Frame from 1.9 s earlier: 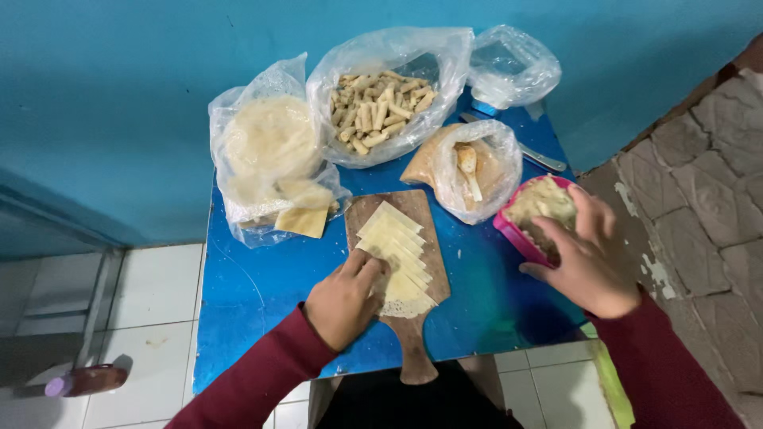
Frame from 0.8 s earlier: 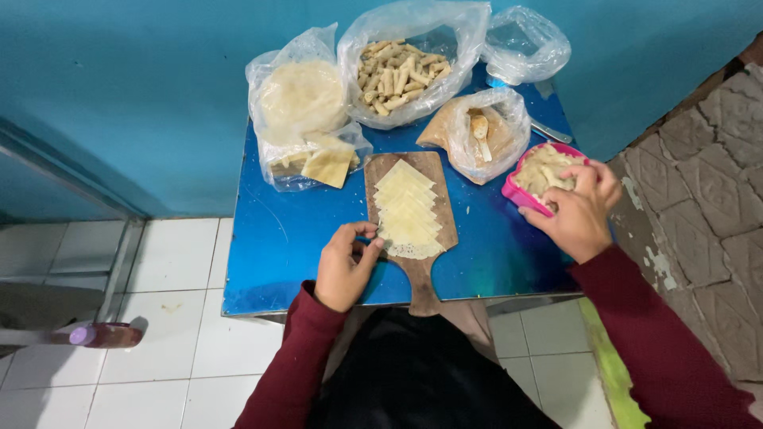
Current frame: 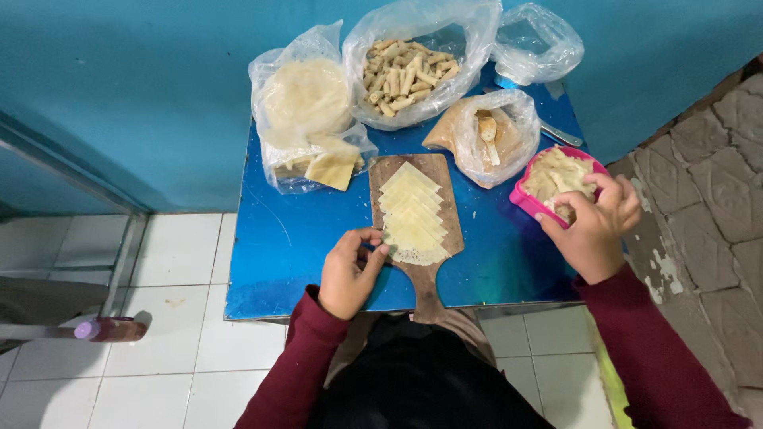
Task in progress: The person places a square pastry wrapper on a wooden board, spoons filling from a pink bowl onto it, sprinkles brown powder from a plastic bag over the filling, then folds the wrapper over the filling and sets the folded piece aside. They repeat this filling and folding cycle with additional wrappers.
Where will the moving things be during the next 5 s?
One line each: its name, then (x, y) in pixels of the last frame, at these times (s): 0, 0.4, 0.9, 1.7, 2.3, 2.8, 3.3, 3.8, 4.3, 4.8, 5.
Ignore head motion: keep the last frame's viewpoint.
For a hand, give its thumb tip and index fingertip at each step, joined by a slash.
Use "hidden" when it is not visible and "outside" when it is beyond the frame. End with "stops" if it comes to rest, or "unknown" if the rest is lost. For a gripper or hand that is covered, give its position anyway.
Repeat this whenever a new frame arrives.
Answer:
left hand: (386, 249)/(377, 235) (382, 248)/(375, 235) (389, 236)/(381, 225) (377, 295)/(377, 280) (398, 263)/(395, 237) (365, 247)/(360, 216) (362, 368)/(378, 338) (450, 196)/(439, 111) (461, 189)/(443, 93) (442, 196)/(425, 112) (446, 195)/(431, 106)
right hand: (541, 219)/(558, 209) (530, 223)/(539, 213) (533, 213)/(538, 197) (531, 205)/(540, 189) (633, 136)/(651, 104) (583, 168)/(592, 150) (583, 171)/(605, 141) (513, 207)/(465, 179) (596, 141)/(530, 116) (507, 136)/(441, 118) (526, 72)/(465, 43)

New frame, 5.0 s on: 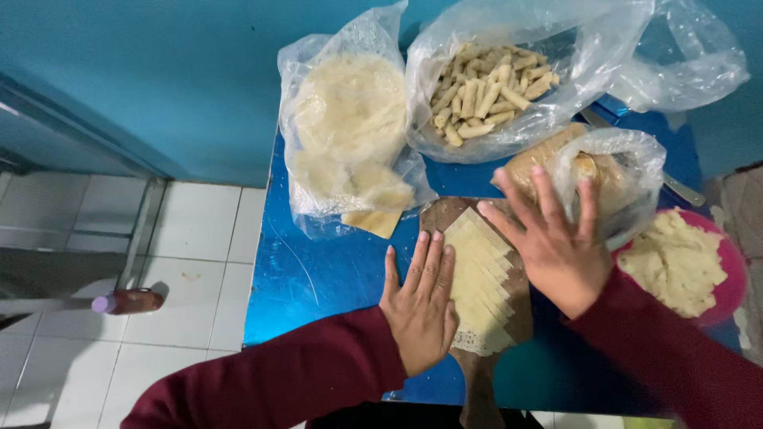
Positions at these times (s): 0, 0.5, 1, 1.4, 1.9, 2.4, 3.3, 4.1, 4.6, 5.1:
left hand: (449, 307)/(447, 245) (452, 316)/(450, 252) (462, 325)/(460, 255) (465, 321)/(464, 251) (473, 326)/(471, 251) (470, 331)/(467, 257) (467, 329)/(465, 253) (459, 331)/(462, 262) stops
right hand: (523, 223)/(480, 193) (536, 370)/(499, 347) (529, 282)/(473, 254) (556, 231)/(503, 197) (561, 276)/(564, 249) (560, 248)/(535, 216) (559, 270)/(504, 227) (687, 333)/(709, 307) (664, 320)/(691, 319) (663, 313)/(680, 301)

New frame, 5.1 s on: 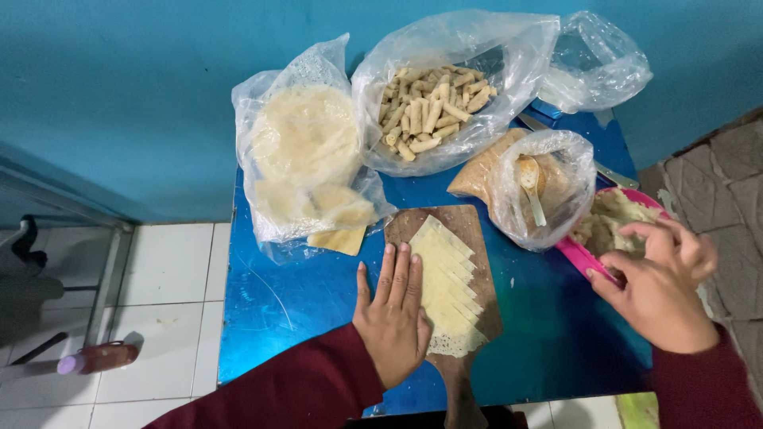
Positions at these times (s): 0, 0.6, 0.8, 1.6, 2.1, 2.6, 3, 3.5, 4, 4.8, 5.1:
left hand: (420, 313)/(413, 254) (426, 309)/(416, 250) (431, 309)/(420, 247) (429, 309)/(416, 249) (423, 312)/(413, 257) (422, 312)/(412, 256) (422, 312)/(414, 256) (422, 316)/(413, 260) (418, 321)/(413, 272) stops
right hand: (591, 280)/(602, 267) (515, 268)/(475, 242) (476, 246)/(432, 224) (464, 227)/(443, 190) (489, 240)/(449, 214) (466, 224)/(438, 218) (484, 220)/(454, 224) (491, 269)/(456, 273) (495, 342)/(462, 321) (503, 290)/(467, 267) (476, 282)/(432, 266)

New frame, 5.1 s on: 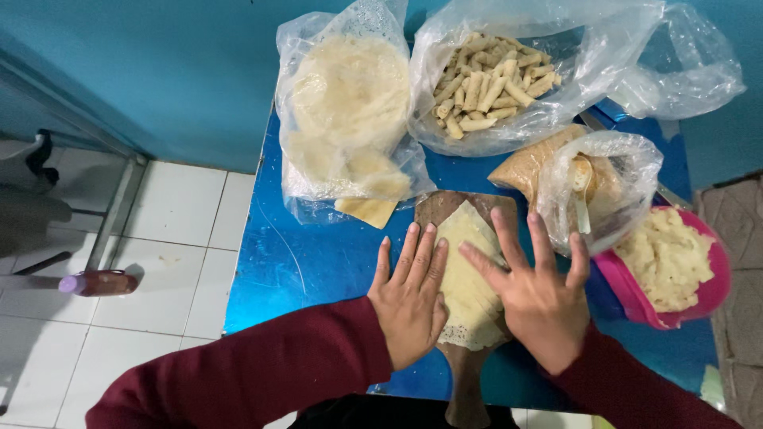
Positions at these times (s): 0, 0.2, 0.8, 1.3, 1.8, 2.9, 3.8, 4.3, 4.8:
small white plastic spoon: (581, 192) (581, 192) (581, 192) (581, 192) (581, 192) (581, 192) (578, 195) (584, 175) (608, 188)
left hand: (438, 301)/(440, 240) (440, 294)/(442, 234) (438, 303)/(438, 243) (441, 303)/(443, 244) (436, 303)/(439, 246) (436, 307)/(439, 250) (462, 428)/(472, 364) (470, 422)/(477, 346) (470, 378)/(467, 330)
right hand: (513, 269)/(464, 242) (519, 250)/(477, 219) (535, 334)/(482, 326) (513, 359)/(469, 338) (526, 367)/(503, 353) (552, 370)/(516, 347) (599, 213)/(601, 217) (605, 171)/(594, 166) (625, 188)/(617, 184)

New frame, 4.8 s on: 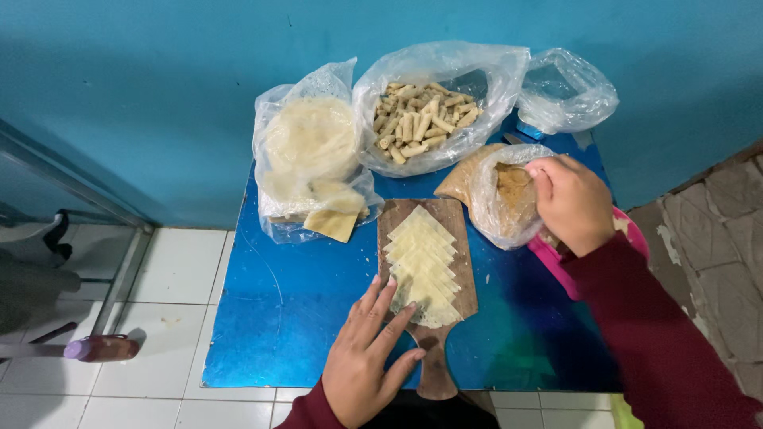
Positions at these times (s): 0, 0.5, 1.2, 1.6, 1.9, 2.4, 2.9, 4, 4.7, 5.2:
small white plastic spoon: (528, 174) (532, 171) (535, 163) (533, 162) (547, 185) (456, 288) (475, 283) (533, 213) stops
left hand: (420, 353)/(411, 306) (409, 334)/(395, 300) (411, 313)/(399, 292) (402, 307)/(397, 289) (399, 304)/(394, 292) (405, 303)/(392, 296) (405, 306)/(399, 295) (421, 310)/(423, 274) (427, 344)/(421, 312) (432, 298)/(427, 282)
right hand: (538, 170)/(533, 169) (560, 160)/(549, 160) (564, 157)/(551, 153) (561, 153)/(549, 150) (603, 181)/(583, 180) (496, 297)/(487, 286) (518, 321)/(498, 305) (457, 301)/(460, 294) (439, 318)/(437, 306) (447, 301)/(456, 294)

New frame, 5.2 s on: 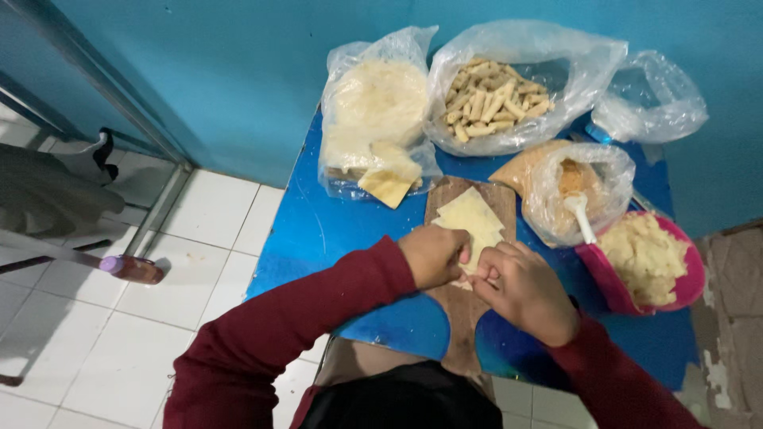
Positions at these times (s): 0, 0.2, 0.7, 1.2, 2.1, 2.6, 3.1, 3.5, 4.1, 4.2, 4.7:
small white plastic spoon: (581, 216) (581, 216) (581, 216) (581, 216) (581, 216) (581, 216) (581, 216) (588, 219) (589, 195) (579, 192) (593, 199)
thin pastry wrapper with lacy edge: (469, 273) (468, 266) (468, 268) (463, 268) (467, 255) (471, 238) (479, 252) (508, 129) hidden hidden hidden
left hand: (460, 275)/(459, 260) (465, 268)/(466, 263) (454, 271)/(461, 264) (456, 273)/(459, 262) (462, 254)/(461, 251) (455, 245)/(459, 232) (469, 258)/(471, 247) (505, 155)/(508, 119) (461, 249)/(448, 236) (458, 250)/(442, 239) (453, 258)/(430, 249)
right hand: (476, 279)/(486, 275) (473, 273)/(472, 268) (472, 270)/(477, 271) (470, 275)/(472, 270) (480, 268)/(473, 260) (488, 243)/(484, 222) (537, 239)/(539, 232) (574, 244)/(591, 217) (601, 192)/(604, 191) (586, 192)/(588, 188) (627, 192)/(610, 189)

